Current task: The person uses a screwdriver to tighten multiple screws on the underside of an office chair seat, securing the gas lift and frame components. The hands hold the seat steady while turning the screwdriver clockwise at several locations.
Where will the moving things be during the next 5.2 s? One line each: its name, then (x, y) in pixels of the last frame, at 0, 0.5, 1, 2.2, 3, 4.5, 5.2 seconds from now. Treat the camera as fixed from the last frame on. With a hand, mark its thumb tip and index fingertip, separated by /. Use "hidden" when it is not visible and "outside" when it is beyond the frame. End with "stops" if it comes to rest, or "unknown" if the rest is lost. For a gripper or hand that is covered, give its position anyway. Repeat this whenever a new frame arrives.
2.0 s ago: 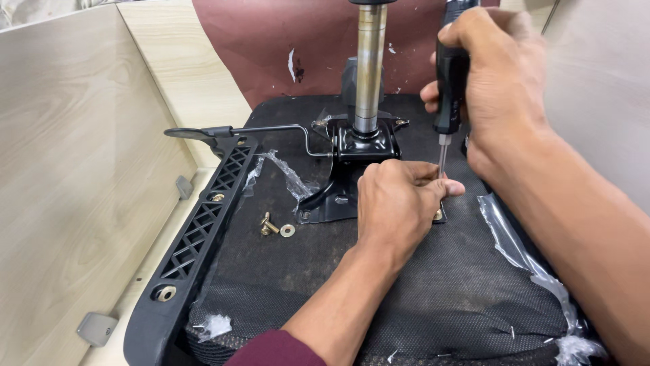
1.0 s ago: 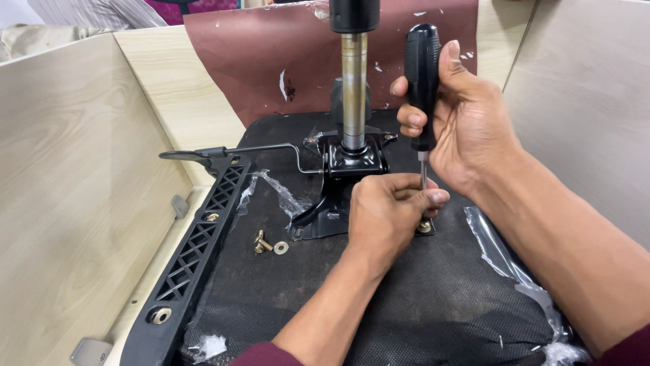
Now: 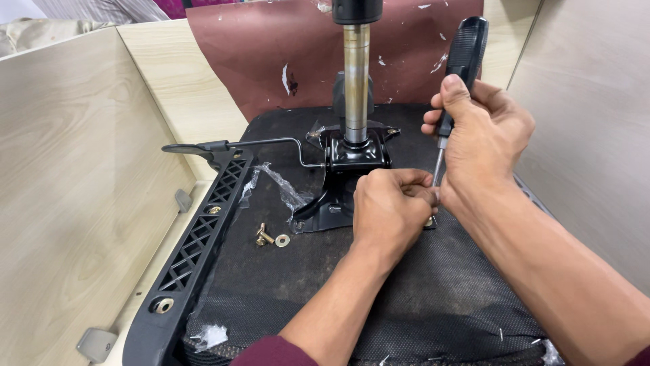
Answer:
black-handled screwdriver: (450, 112) (432, 114) (428, 113) (444, 110) (433, 108) (451, 112) (458, 112)
left hand: (431, 190)/(433, 181) (423, 184)/(426, 174) (432, 185)/(434, 168) (438, 191)/(436, 182) (437, 183)/(440, 187) stops
right hand: (447, 78)/(451, 84) (463, 67)/(421, 84) (424, 76)/(418, 81) (424, 48)/(455, 39) (465, 9)/(436, 40) (444, 32)/(466, 34) (445, 54)/(450, 55)

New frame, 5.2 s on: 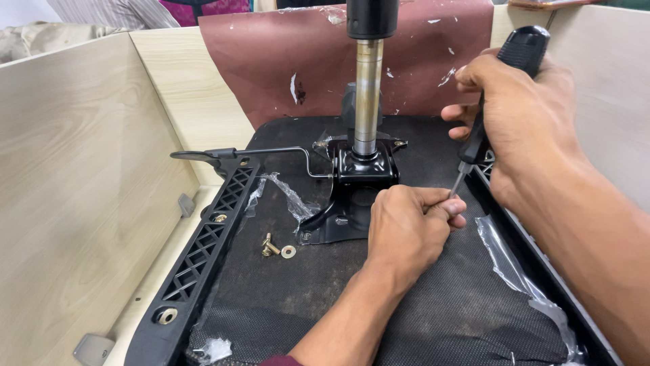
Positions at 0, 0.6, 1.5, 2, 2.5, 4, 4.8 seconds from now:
black-handled screwdriver: (480, 130) (444, 133) (465, 136) (470, 130) (459, 131) (483, 131) (468, 134)
left hand: (457, 201)/(458, 201) (450, 204)/(449, 205) (463, 207)/(465, 208) (454, 206)/(453, 202) (451, 203)/(457, 199) (453, 205)/(455, 199) (454, 217)/(453, 212)
right hand: (470, 72)/(474, 74) (433, 89)/(439, 79) (518, 42)/(436, 69) (466, 50)/(470, 62) (502, 55)/(453, 61) (493, 55)/(487, 58) (470, 85)/(464, 72)

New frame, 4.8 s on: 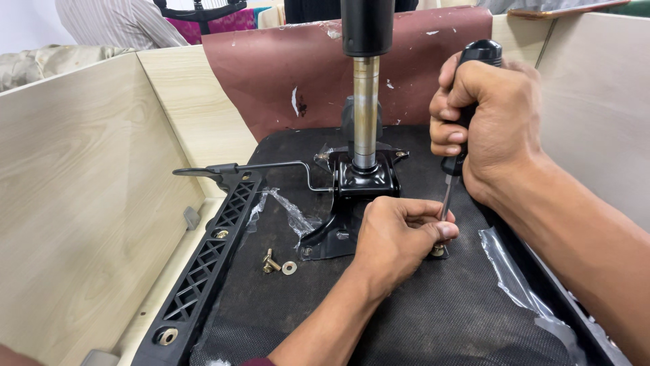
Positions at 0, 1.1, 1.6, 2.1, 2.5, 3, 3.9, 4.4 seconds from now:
left hand: (452, 226)/(452, 221) (456, 216)/(462, 217) (465, 224)/(458, 223) (467, 220)/(454, 215) (456, 224)/(458, 222) (451, 226)/(454, 221) (450, 212)/(458, 210) (456, 210)/(458, 211)
right hand: (459, 96)/(452, 83) (491, 63)/(465, 84) (476, 79)/(456, 76) (464, 76)/(455, 58) (448, 91)/(449, 103) (438, 77)/(445, 91) (442, 98)/(441, 106) (437, 95)/(433, 85)

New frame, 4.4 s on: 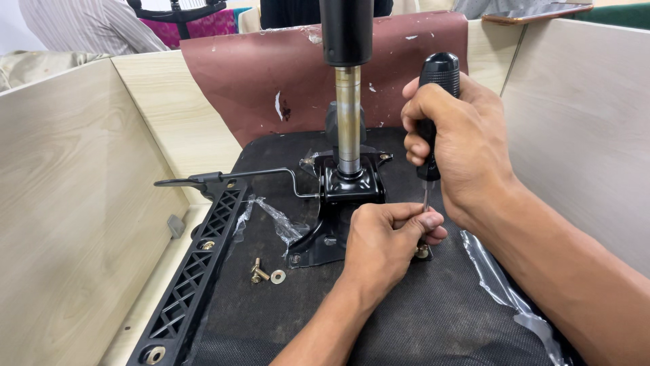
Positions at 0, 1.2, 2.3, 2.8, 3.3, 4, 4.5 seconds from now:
black-handled screwdriver: (431, 153) (445, 153) (440, 160) (443, 158) (446, 158) (452, 159) (449, 155)
brass screw with washer: (421, 251) (427, 254) (429, 254) (427, 253) (430, 249) (435, 250) (432, 246)
right hand: (416, 106)/(413, 96) (444, 84)/(438, 103) (420, 91)/(425, 108) (425, 89)/(427, 101) (426, 89)/(431, 112) stops

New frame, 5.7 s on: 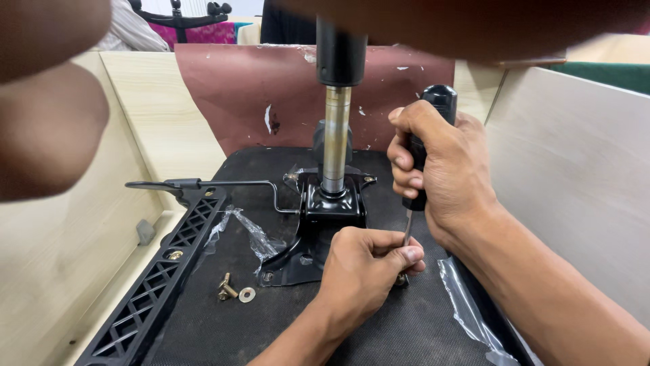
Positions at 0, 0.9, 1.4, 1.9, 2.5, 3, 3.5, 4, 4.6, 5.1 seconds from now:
black-handled screwdriver: (417, 185) (420, 185) (412, 181) (406, 181) (403, 180) (415, 182) (414, 181) (412, 178) (420, 182) (425, 183)
left hand: (417, 249)/(422, 253) (417, 256)/(415, 252) (415, 254)/(406, 247) (409, 246)/(409, 252) (406, 247)/(411, 249) (417, 258)/(404, 252) (406, 252)/(407, 245) (410, 247)/(416, 250) (414, 256)/(408, 251) (414, 247)/(407, 240)
right hand: (401, 113)/(399, 129) (420, 128)/(413, 142) (433, 126)/(422, 117) (419, 109)/(428, 122) (408, 108)/(412, 122) (455, 111)/(406, 127) (409, 107)/(412, 107) (416, 114)/(404, 133) (423, 118)/(428, 140) (431, 124)/(440, 115)

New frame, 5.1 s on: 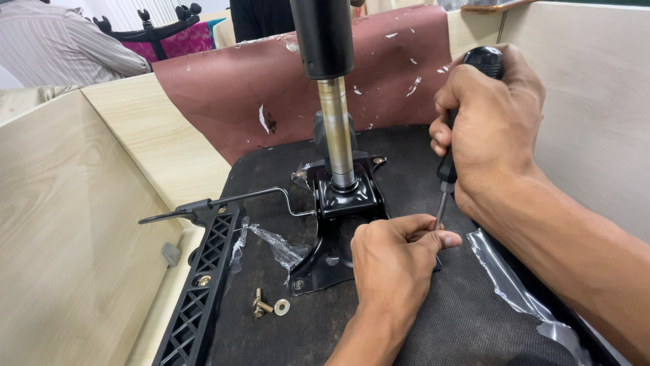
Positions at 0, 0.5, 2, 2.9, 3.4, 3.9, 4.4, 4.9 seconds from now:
black-handled screwdriver: (454, 158) (440, 155) (454, 161) (459, 164) (443, 169) (447, 159) (444, 169) (442, 170)
left hand: (449, 226)/(440, 220) (444, 230)/(445, 232) (461, 241)/(451, 235) (460, 240)/(450, 230) (459, 243)/(451, 237) (460, 245)/(450, 237) stops
right hand: (452, 91)/(460, 78) (432, 97)/(421, 100) (439, 72)/(449, 100) (459, 97)/(462, 100) (424, 116)/(431, 116) (435, 94)/(432, 98) (421, 96)/(421, 110) (418, 98)/(419, 109)

